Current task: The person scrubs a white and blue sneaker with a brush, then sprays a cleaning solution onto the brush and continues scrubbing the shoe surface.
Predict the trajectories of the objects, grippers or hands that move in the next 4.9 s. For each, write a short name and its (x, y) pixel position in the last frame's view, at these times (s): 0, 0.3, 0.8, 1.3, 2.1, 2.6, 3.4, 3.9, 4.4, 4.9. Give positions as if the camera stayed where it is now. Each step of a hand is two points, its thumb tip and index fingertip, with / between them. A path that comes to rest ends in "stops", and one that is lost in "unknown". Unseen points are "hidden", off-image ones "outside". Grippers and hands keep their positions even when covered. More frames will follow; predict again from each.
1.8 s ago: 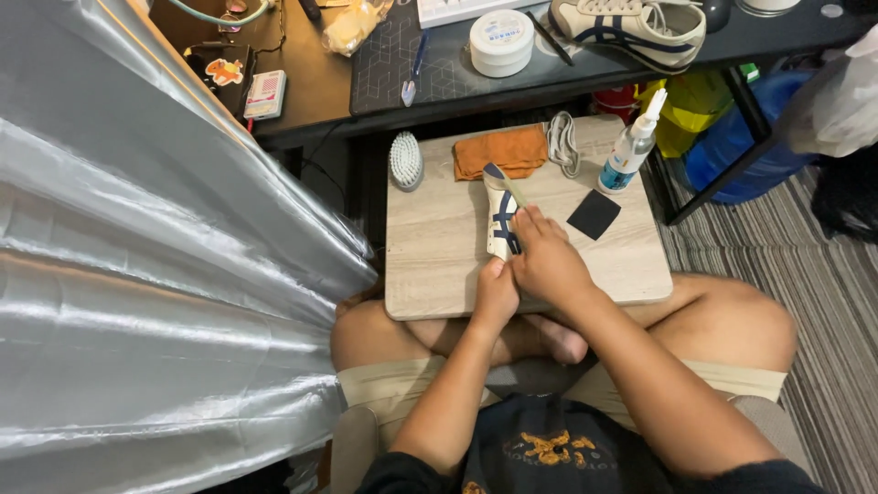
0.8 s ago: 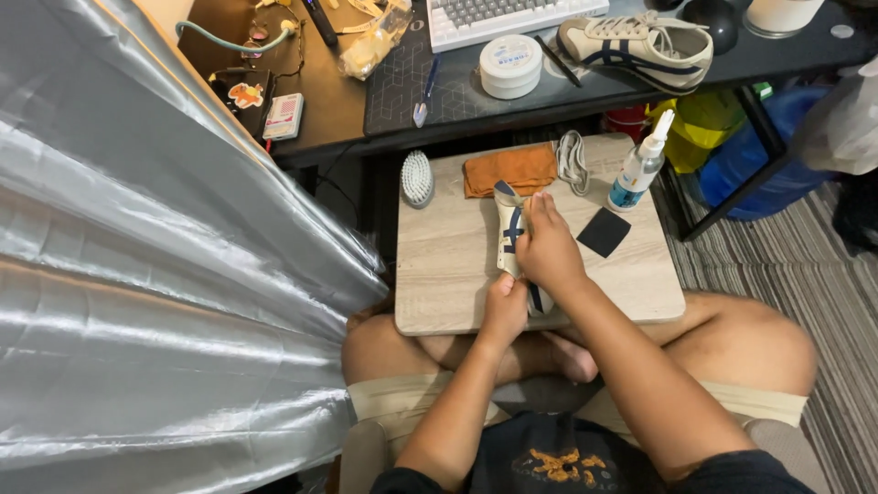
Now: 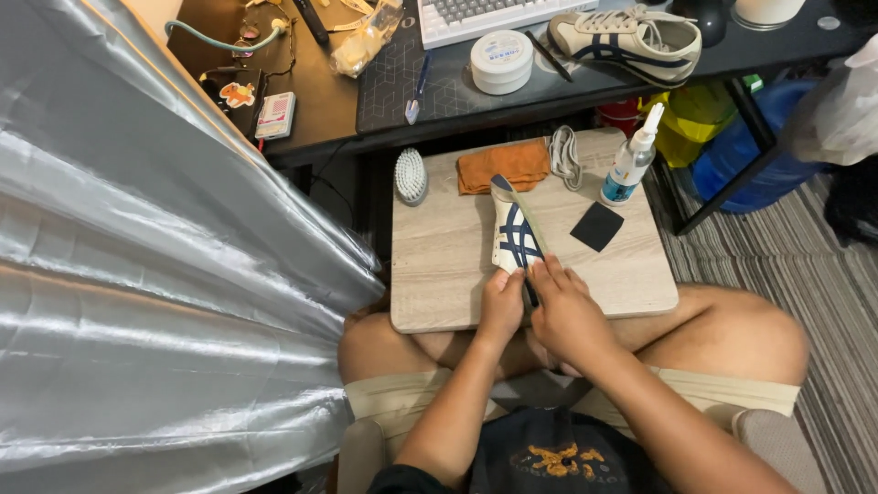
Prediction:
right hand: (540, 308)/(533, 263) (524, 246)/(521, 210) (521, 269)/(520, 224) (552, 316)/(543, 270) (529, 253)/(527, 211) (555, 323)/(542, 273) (520, 246)/(522, 205) (553, 315)/(539, 271) (525, 242)/(528, 202) (520, 275)/(525, 228)

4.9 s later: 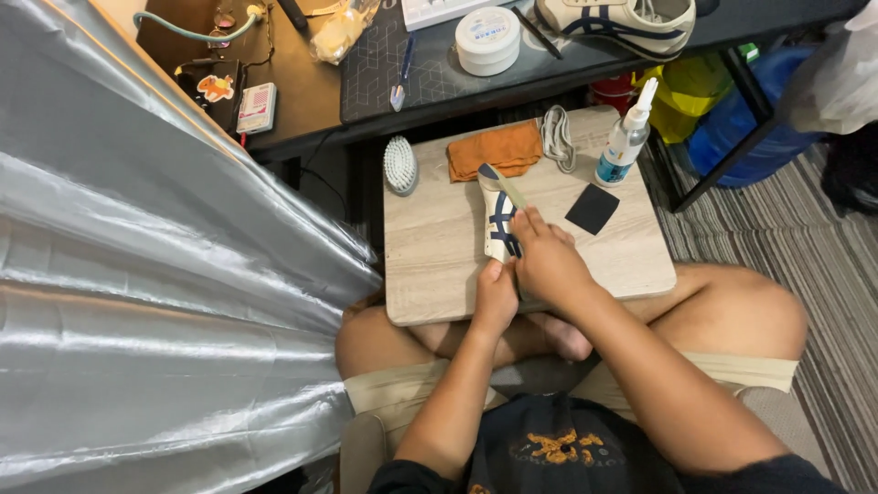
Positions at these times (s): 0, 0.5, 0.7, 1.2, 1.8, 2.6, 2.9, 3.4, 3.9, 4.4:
right hand: (515, 263)/(519, 215) (536, 296)/(528, 250) (516, 256)/(519, 212) (518, 239)/(521, 194) (552, 301)/(542, 255) (536, 243)/(530, 201) (548, 311)/(533, 249) (521, 262)/(524, 222) (523, 229)/(532, 187) (551, 305)/(535, 254)

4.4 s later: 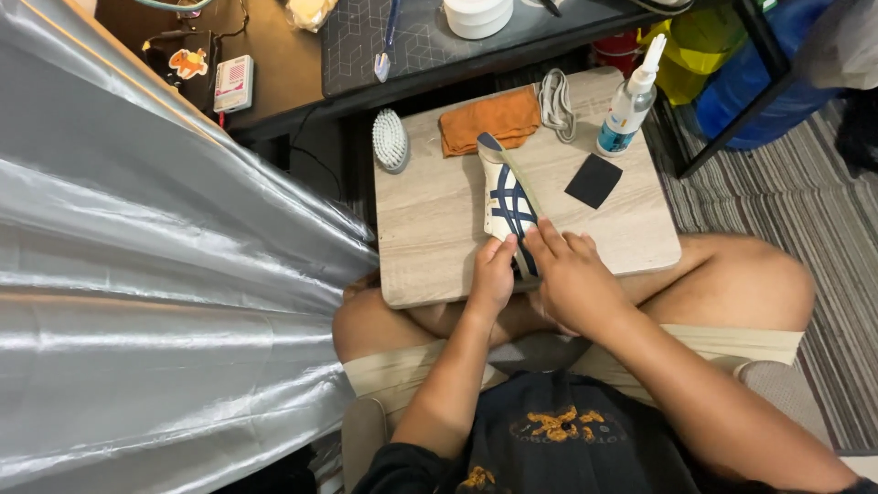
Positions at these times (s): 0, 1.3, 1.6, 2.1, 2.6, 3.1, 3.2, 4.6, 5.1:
small tan scrubbing brush: hidden hidden (543, 255) (522, 176) (519, 214) (532, 239) (527, 231) (527, 213) (526, 179)
right hand: (550, 283)/(532, 231) (538, 262)/(524, 215) (550, 282)/(540, 237) (523, 193)/(528, 159) (524, 243)/(521, 202) (530, 265)/(545, 229) (522, 254)/(539, 224) (514, 238)/(525, 206) (516, 202)/(531, 171)

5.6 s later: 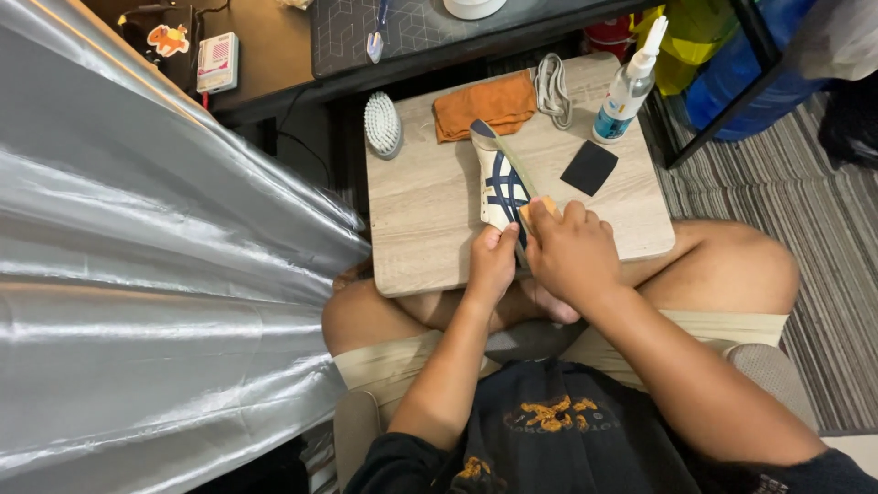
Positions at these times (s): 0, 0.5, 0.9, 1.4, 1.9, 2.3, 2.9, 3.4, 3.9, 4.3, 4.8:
small tan scrubbing brush: (538, 211) (520, 185) (516, 153) (533, 210) (522, 198) (518, 144) (535, 211) (519, 185) (519, 154) (531, 195) (520, 191)
right hand: (526, 240)/(536, 208) (509, 207)/(521, 177) (505, 175)/(519, 141) (522, 239)/(531, 208) (511, 222)/(519, 190) (508, 164)/(523, 129) (521, 239)/(533, 209) (509, 209)/(521, 176) (510, 175)/(528, 146) (520, 221)/(531, 192) (515, 209)/(527, 181)

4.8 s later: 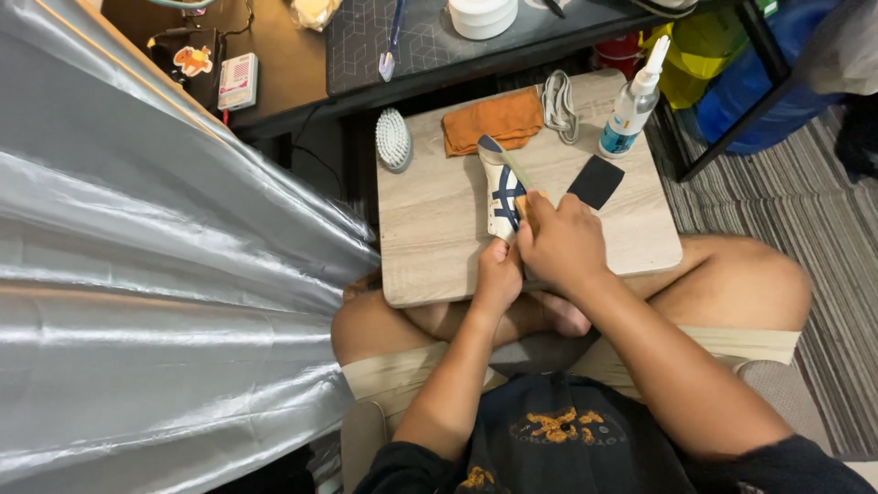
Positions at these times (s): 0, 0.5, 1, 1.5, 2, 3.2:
small tan scrubbing brush: (527, 206) (519, 184) (534, 234) (518, 162) (522, 202) (513, 171)
right hand: (521, 224)/(534, 197) (512, 206)/(524, 175) (529, 257)/(539, 227) (508, 181)/(521, 148) (513, 228)/(524, 196) (505, 192)/(522, 160)

